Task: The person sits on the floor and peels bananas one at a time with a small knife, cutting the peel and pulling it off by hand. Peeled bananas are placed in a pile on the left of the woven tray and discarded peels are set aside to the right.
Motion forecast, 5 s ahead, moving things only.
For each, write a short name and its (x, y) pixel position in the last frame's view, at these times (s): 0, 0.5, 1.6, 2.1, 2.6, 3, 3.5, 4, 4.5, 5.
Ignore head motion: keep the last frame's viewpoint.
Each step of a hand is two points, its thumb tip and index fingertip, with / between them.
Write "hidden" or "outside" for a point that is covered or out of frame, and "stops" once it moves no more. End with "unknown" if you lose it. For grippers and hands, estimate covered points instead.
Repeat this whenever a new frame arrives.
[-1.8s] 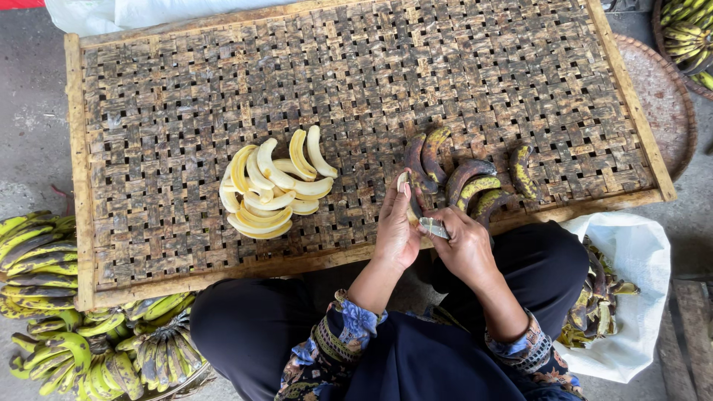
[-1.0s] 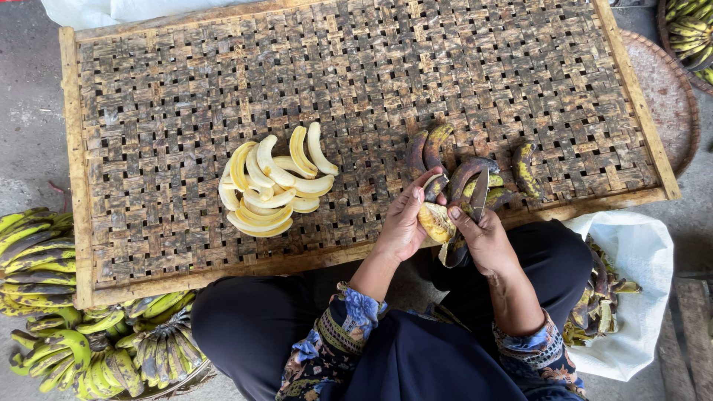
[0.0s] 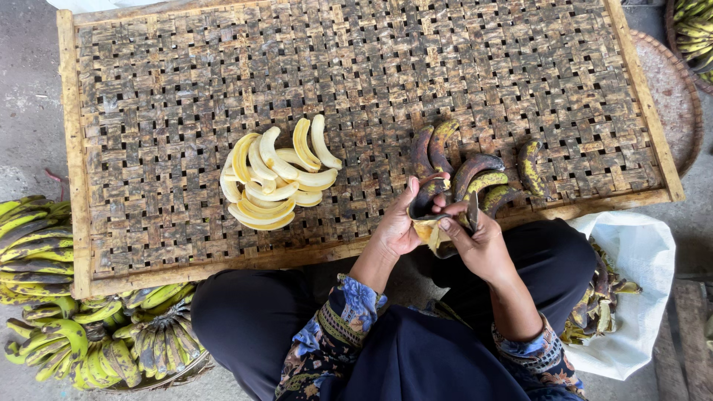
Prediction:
small metal knife: (472, 214) (485, 210) (546, 211) (677, 294) (578, 278) (498, 266) (399, 250) (401, 255) (407, 255) (403, 250)
small ripe banana: (427, 209) (433, 218) (441, 228) (420, 209) (403, 202) (392, 203) (377, 206) (395, 209) (379, 209) (399, 216)
dark banana peel: hidden hidden (477, 205) (694, 263) (651, 283) (623, 295) stops
left hand: (409, 177)/(443, 177) (408, 178)/(449, 180) (446, 196)/(461, 179) (407, 179)/(432, 173) (378, 177)/(397, 161) (358, 176)/(376, 165) (341, 179)/(354, 165) (369, 178)/(384, 170) (342, 183)/(357, 170) (368, 182)/(388, 171)
right hand: (441, 222)/(440, 216) (449, 212)/(454, 206) (511, 199)/(513, 198) (689, 257)/(694, 262) (668, 250)/(706, 262) (508, 259)/(502, 229) (406, 265)/(400, 236) (410, 267)/(408, 237) (414, 264)/(411, 234) (417, 264)/(422, 237)

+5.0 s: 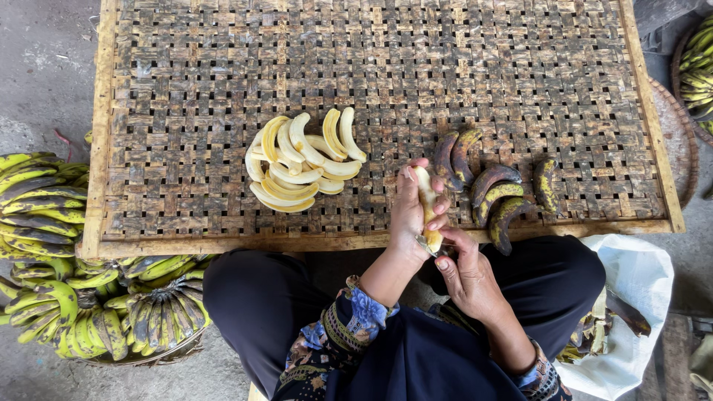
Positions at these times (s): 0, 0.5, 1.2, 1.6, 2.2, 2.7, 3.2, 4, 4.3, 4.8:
small metal knife: (426, 242) (424, 227) (410, 199) (415, 197) (404, 179) (407, 179) (449, 166) (551, 192) (588, 194) (534, 190)
small ripe banana: (428, 207) (433, 211) (427, 211) (429, 213) (414, 210) (401, 210) (381, 210) (354, 218) (345, 221) (345, 221)
small ripe banana: (442, 158) (442, 158) (442, 158) (442, 158) (442, 158) (442, 158) (442, 158) (442, 158) (448, 158) (455, 176)
left hand: (403, 171)/(421, 164) (408, 174)/(431, 168) (399, 173)/(419, 172) (420, 178)/(429, 178) (406, 175)/(423, 168) (387, 171)/(414, 167) (370, 166)/(389, 171) (399, 222)/(388, 195) (467, 155)/(439, 134) (459, 169)/(451, 140)
right hand: (438, 257)/(446, 231) (443, 244)/(455, 220) (435, 220)/(445, 194) (440, 216)/(445, 185) (430, 201)/(427, 173) (430, 201)/(425, 180) (456, 188)/(453, 157) (563, 170)/(585, 156) (625, 175)/(602, 163) (489, 189)/(482, 174)

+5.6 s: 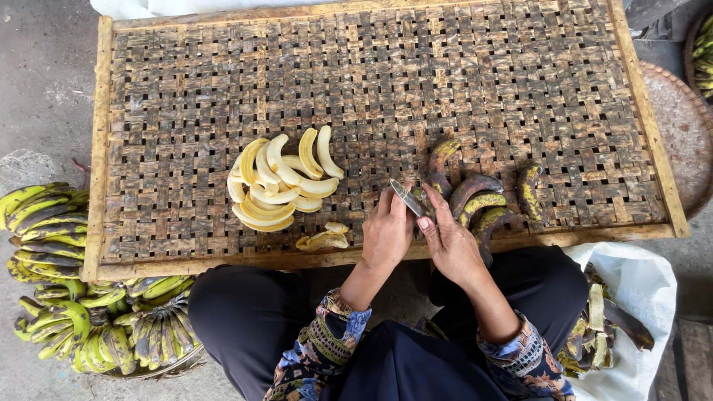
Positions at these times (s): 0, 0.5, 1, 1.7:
small metal knife: (409, 200) (423, 188) (498, 191) (645, 300)
small ripe banana: (418, 202) (395, 196) (368, 189) (408, 219)
strip of banana peel: hidden hidden (444, 191) (614, 296)
left hand: (411, 212)/(406, 182) (424, 215)/(422, 195) (362, 202)/(334, 190) (382, 195)/(407, 186)
right hand: (422, 219)/(430, 186) (433, 210)/(434, 197) (506, 209)/(490, 205) (686, 295)/(641, 292)

